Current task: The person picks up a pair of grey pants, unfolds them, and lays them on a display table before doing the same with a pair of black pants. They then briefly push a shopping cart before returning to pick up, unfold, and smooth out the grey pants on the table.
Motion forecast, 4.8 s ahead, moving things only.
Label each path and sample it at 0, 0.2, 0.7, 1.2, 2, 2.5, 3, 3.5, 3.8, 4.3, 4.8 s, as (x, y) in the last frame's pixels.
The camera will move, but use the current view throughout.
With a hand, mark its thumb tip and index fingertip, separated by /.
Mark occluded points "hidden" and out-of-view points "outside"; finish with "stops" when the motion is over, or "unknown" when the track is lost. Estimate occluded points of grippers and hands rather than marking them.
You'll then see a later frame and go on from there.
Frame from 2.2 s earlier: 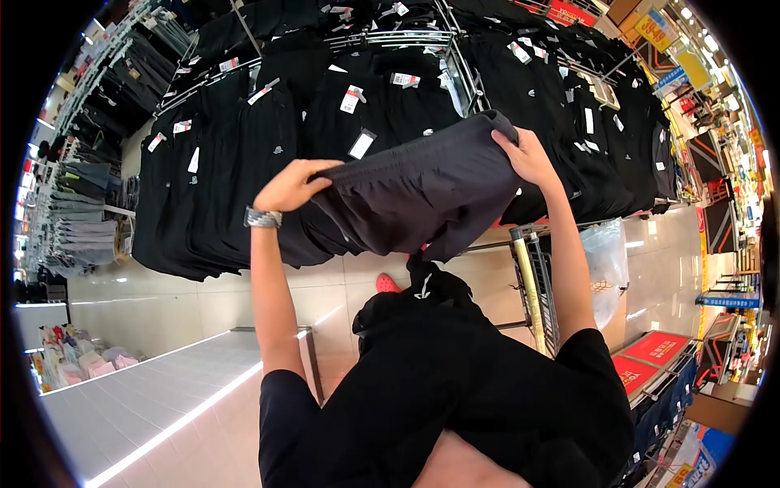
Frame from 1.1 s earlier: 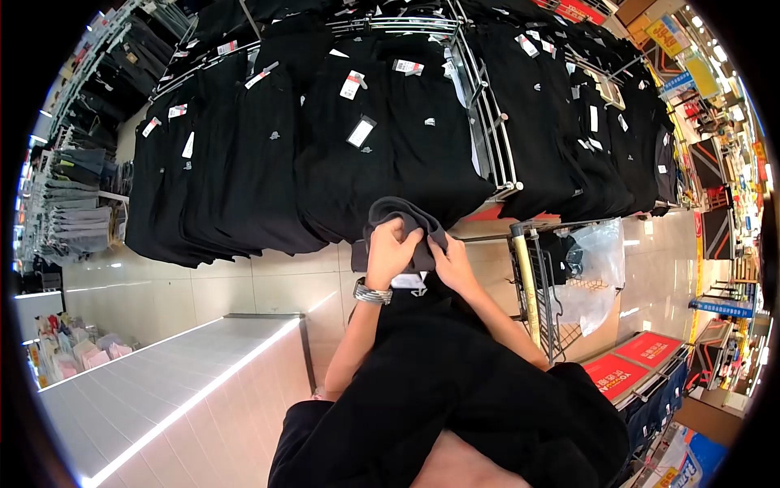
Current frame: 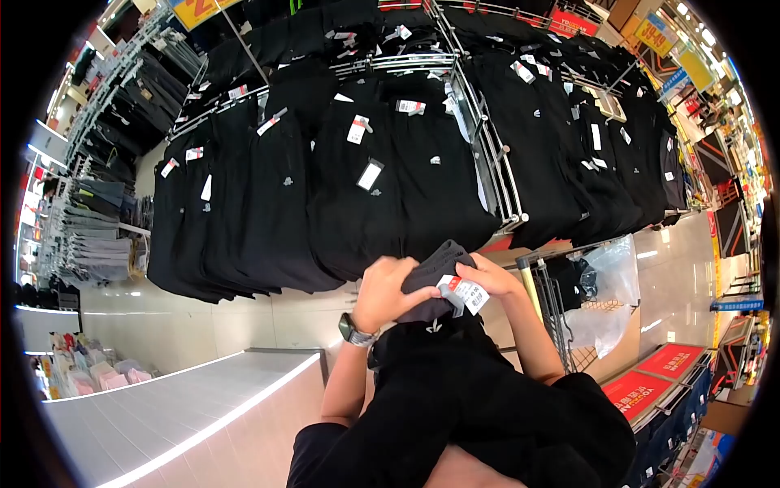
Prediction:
grey pants: (436, 278) (453, 278) (410, 250) (420, 214) (436, 164) (433, 171) (433, 172) (432, 170) (431, 168) (433, 170) (433, 159)
left hand: (439, 291)/(417, 268) (453, 294)/(424, 280) (396, 162)/(370, 159) (410, 134)/(391, 128) (429, 109)/(433, 103) (424, 118)/(430, 105) (420, 118)/(420, 108) (415, 112)/(415, 103) (417, 113)/(415, 99) (436, 115)/(427, 103) (426, 98)/(418, 91)
right hand: (454, 267)/(440, 277) (472, 250)/(440, 272) unknown

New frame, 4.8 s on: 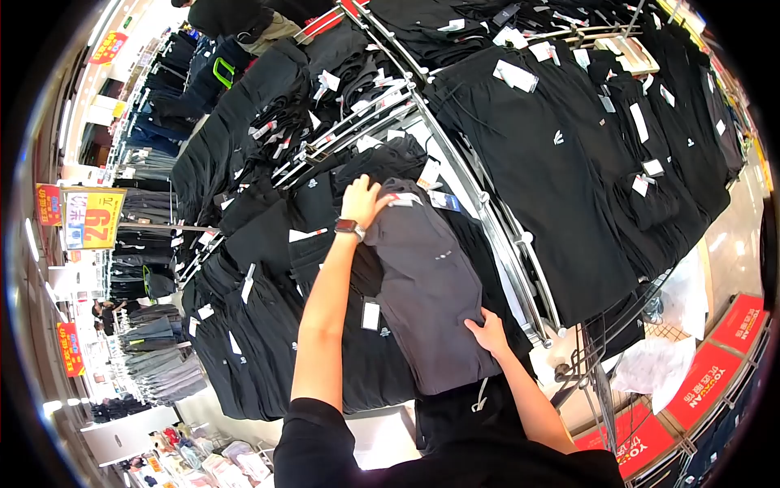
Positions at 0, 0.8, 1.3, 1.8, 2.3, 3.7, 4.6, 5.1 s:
grey pants: (430, 290) (430, 266) (434, 269) (418, 254) (417, 250) (427, 271) (432, 303) (434, 309)
left hand: (392, 196)/(377, 189) (380, 152)/(357, 131) (415, 219)/(399, 195) (397, 174)/(370, 145) (397, 168)/(372, 140) (436, 354)/(418, 343) (435, 386)/(432, 390) (448, 389)/(442, 402)
right hand: (467, 321)/(473, 309) (478, 284)/(496, 273) (447, 310)/(459, 276) (437, 314)/(449, 272) (437, 312)/(447, 266) (490, 327)/(510, 304) (511, 352)/(522, 345) (507, 354)/(516, 344)

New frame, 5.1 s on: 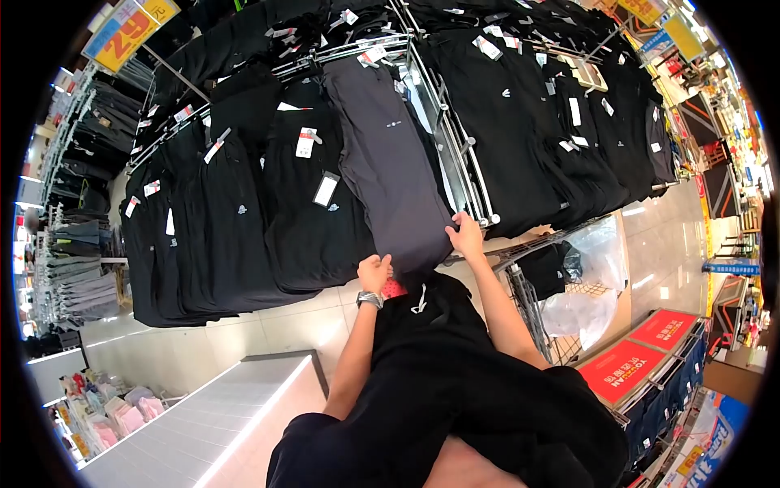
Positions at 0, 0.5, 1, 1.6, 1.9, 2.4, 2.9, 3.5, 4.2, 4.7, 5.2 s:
grey pants: (392, 168) (391, 173) (393, 173) (394, 173) (393, 168) (388, 153) (385, 160) (390, 145) (386, 136) (385, 141) (388, 152)
left hand: (390, 254)/(383, 268) (387, 256)/(367, 258) (390, 250)/(386, 263) (392, 262)/(381, 267) (368, 212)/(361, 215) (353, 155)/(336, 153) (340, 151)/(348, 155) (369, 150)/(357, 136) (365, 140)/(342, 134) (362, 143)/(341, 145) (393, 222)/(371, 206)
right hand: (448, 227)/(456, 218) (445, 231)/(460, 226) (451, 222)/(460, 225) (456, 230)/(467, 226) (445, 209)/(454, 205) (451, 158)/(435, 179) (414, 142)/(424, 143) (411, 129)/(416, 119) (349, 92)/(348, 64) (351, 92)/(348, 66) (432, 206)/(440, 190)

